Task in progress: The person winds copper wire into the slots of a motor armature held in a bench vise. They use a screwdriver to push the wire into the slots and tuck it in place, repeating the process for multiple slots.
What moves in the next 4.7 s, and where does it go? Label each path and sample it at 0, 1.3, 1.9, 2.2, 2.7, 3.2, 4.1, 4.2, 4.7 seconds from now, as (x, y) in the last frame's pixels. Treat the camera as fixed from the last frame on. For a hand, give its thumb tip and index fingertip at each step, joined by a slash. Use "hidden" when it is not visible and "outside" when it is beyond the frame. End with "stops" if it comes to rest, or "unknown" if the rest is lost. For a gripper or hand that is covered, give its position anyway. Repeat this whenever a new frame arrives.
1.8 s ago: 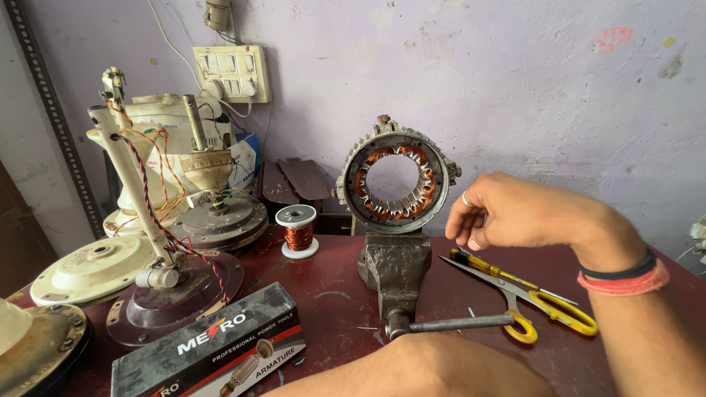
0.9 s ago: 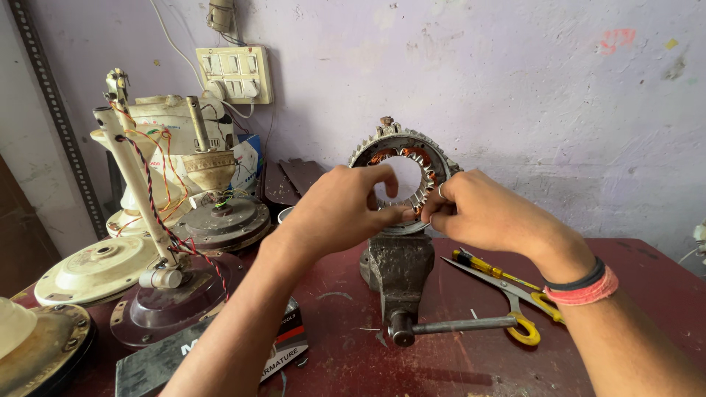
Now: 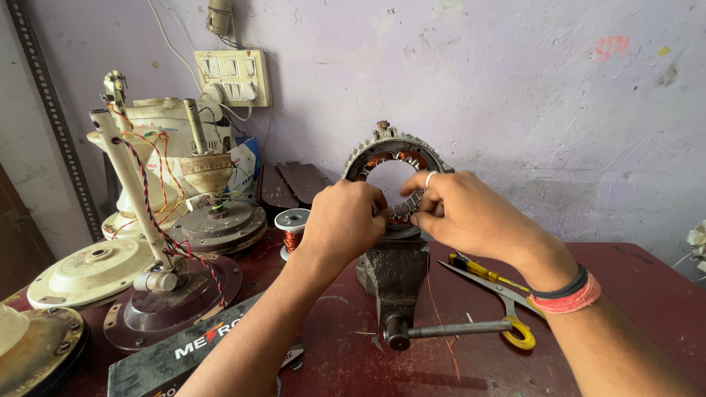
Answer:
loose copper wire strand: (436, 309) (429, 299) (423, 300) (421, 299) (417, 297) (407, 295) (400, 297) stops
left hand: (382, 215)/(379, 209) (389, 203)/(332, 176) (390, 216)/(367, 175) (387, 219)/(375, 190) (382, 218)/(372, 194) (382, 221)/(374, 193) (378, 220)/(376, 187) stops
right hand: (416, 219)/(404, 197) (414, 201)/(413, 200) (409, 207)/(407, 210) (395, 211)/(391, 210) (400, 207)/(395, 198) (398, 210)/(397, 210) (388, 213)/(386, 211) (387, 212)/(389, 206) (391, 230)/(403, 212)

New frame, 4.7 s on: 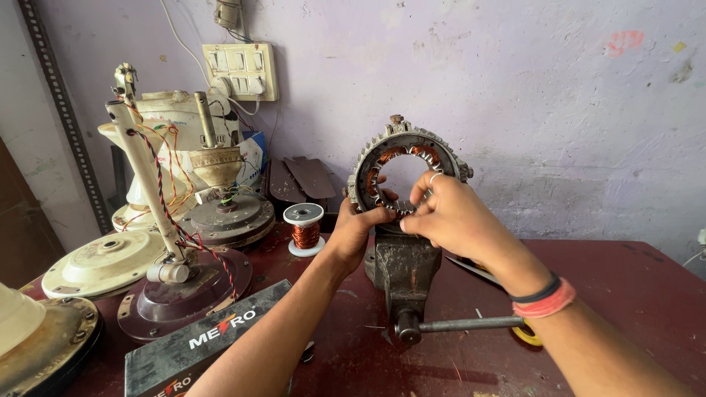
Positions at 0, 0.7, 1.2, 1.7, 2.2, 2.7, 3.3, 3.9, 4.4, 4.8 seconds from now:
loose copper wire strand: (411, 289) (420, 285) (427, 292) (430, 290) (449, 288) (435, 289) (432, 295) (407, 281) (423, 271) (414, 295)
left hand: (390, 214)/(384, 179) (390, 215)/(387, 186) (391, 217)/(388, 186) (392, 215)/(386, 182) (392, 215)/(385, 185) (398, 217)/(383, 181) (392, 224)/(387, 193) (391, 222)/(392, 200) (395, 224)/(396, 201) (389, 214)/(385, 183)
right hand: (403, 224)/(414, 206) (407, 242)/(422, 256) (406, 201)/(415, 200) (411, 217)/(419, 207) (427, 222)/(435, 216) (414, 204)/(412, 202) (418, 207)/(414, 198) (418, 314)/(413, 298) (428, 350)/(433, 337) (431, 345)/(433, 331)

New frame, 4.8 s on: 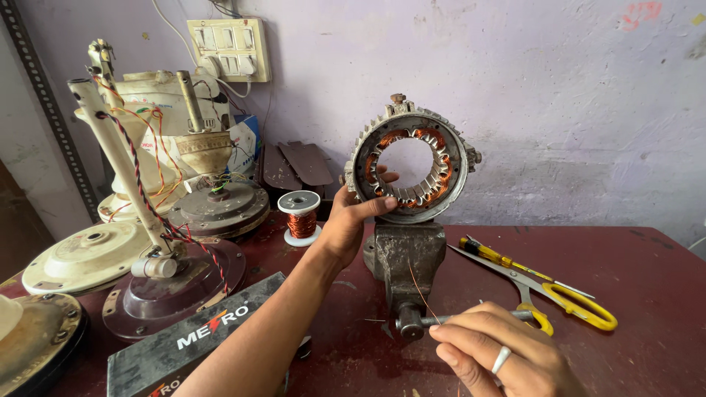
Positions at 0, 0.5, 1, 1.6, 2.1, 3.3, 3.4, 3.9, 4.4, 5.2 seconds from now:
loose copper wire strand: (419, 292) (430, 277) (431, 290) (434, 291) (421, 285) (414, 295) stops
left hand: (391, 204)/(385, 170) (394, 204)/(385, 176) (395, 206)/(385, 177) (397, 208)/(389, 185) (399, 209)/(402, 190) (406, 205)/(396, 187) (407, 207)/(400, 190) stops
right hand: (438, 347)/(440, 332) (438, 363)/(444, 356) outside/(445, 381) outside (498, 207)/(539, 176) (420, 208)/(422, 184) (418, 209)/(421, 184) (426, 199)/(422, 189) (421, 201)/(420, 182) (421, 205)/(422, 194)

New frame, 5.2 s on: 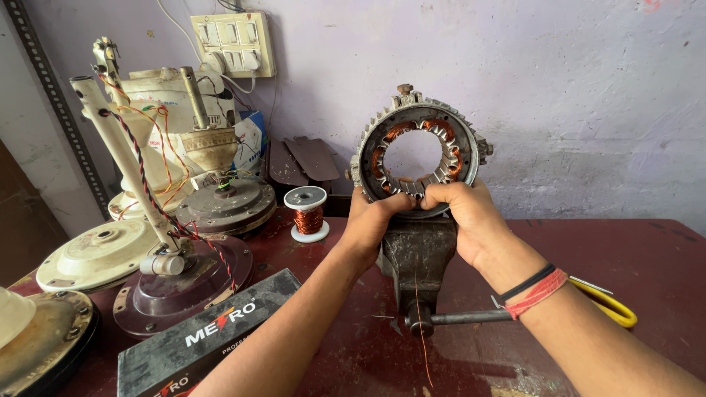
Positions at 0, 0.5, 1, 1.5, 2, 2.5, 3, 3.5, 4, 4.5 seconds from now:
left hand: (409, 202)/(411, 188) (409, 205)/(408, 183) (407, 201)/(403, 184) (407, 204)/(402, 180) (409, 196)/(402, 183) (411, 201)/(409, 185) (412, 198)/(400, 178) (419, 202)/(406, 179) (416, 202)/(411, 183) (417, 202)/(406, 175)
right hand: (428, 201)/(429, 189) (430, 201)/(425, 182) (421, 206)/(420, 186) (420, 203)/(420, 189) (421, 204)/(420, 187) (428, 195)/(427, 187) (424, 201)/(421, 185) (449, 171)/(446, 171) (428, 262)/(401, 236) (387, 339)/(415, 332)

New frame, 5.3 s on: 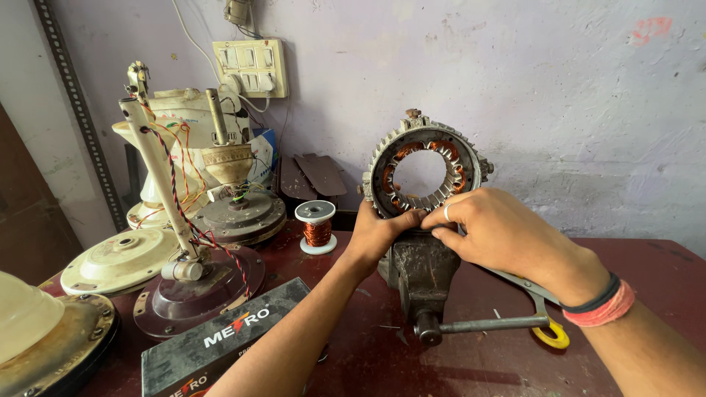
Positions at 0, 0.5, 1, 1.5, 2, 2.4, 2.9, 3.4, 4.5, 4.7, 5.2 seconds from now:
loose copper wire strand: (434, 281) (404, 301) (418, 304) (433, 307) (439, 305) (441, 301) (415, 304) (417, 301) (471, 362) (481, 301) (521, 303)
left hand: (419, 213)/(410, 197) (421, 215)/(409, 195) (424, 212)/(404, 187) (419, 222)/(401, 187) (411, 205)/(403, 195) (410, 207)/(409, 198) (407, 205)/(407, 193) (409, 205)/(408, 192) (409, 207)/(408, 194) (411, 206)/(412, 196) (414, 214)/(410, 199)
right hand: (434, 233)/(423, 224) (420, 263)/(410, 264) (386, 320)/(395, 313) (407, 253)/(399, 243) (436, 213)/(430, 199) (426, 227)/(421, 216) (418, 279)/(395, 278) (413, 276)/(399, 278) (452, 311)/(409, 283) (449, 263)/(430, 241) (464, 193)/(463, 172)

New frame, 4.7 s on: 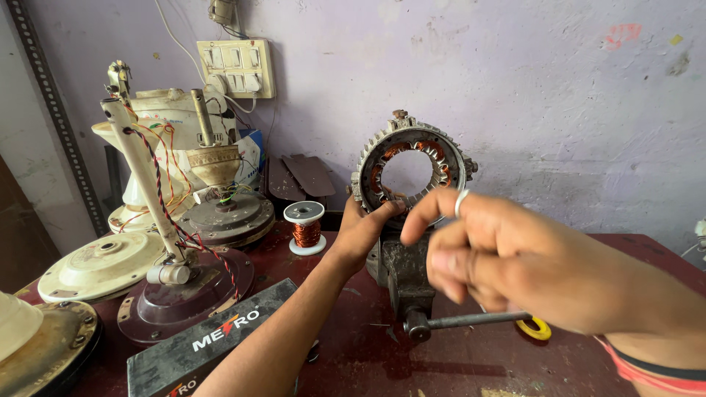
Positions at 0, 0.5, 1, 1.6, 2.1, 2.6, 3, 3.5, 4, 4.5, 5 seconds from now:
loose copper wire strand: (468, 298) (506, 299) (458, 298) (407, 298) (449, 314) (444, 298) (446, 296) (413, 285) (409, 286) (436, 299) (439, 296)
right hand: (437, 261)/(418, 239) (450, 192)/(450, 171) (479, 209)/(484, 185) (407, 225)/(401, 223) (415, 203)/(408, 200) (427, 193)/(420, 188) (435, 195)/(428, 187) (411, 218)/(402, 190) (400, 231)/(402, 193) (424, 251)/(434, 234) (422, 211)/(416, 205)

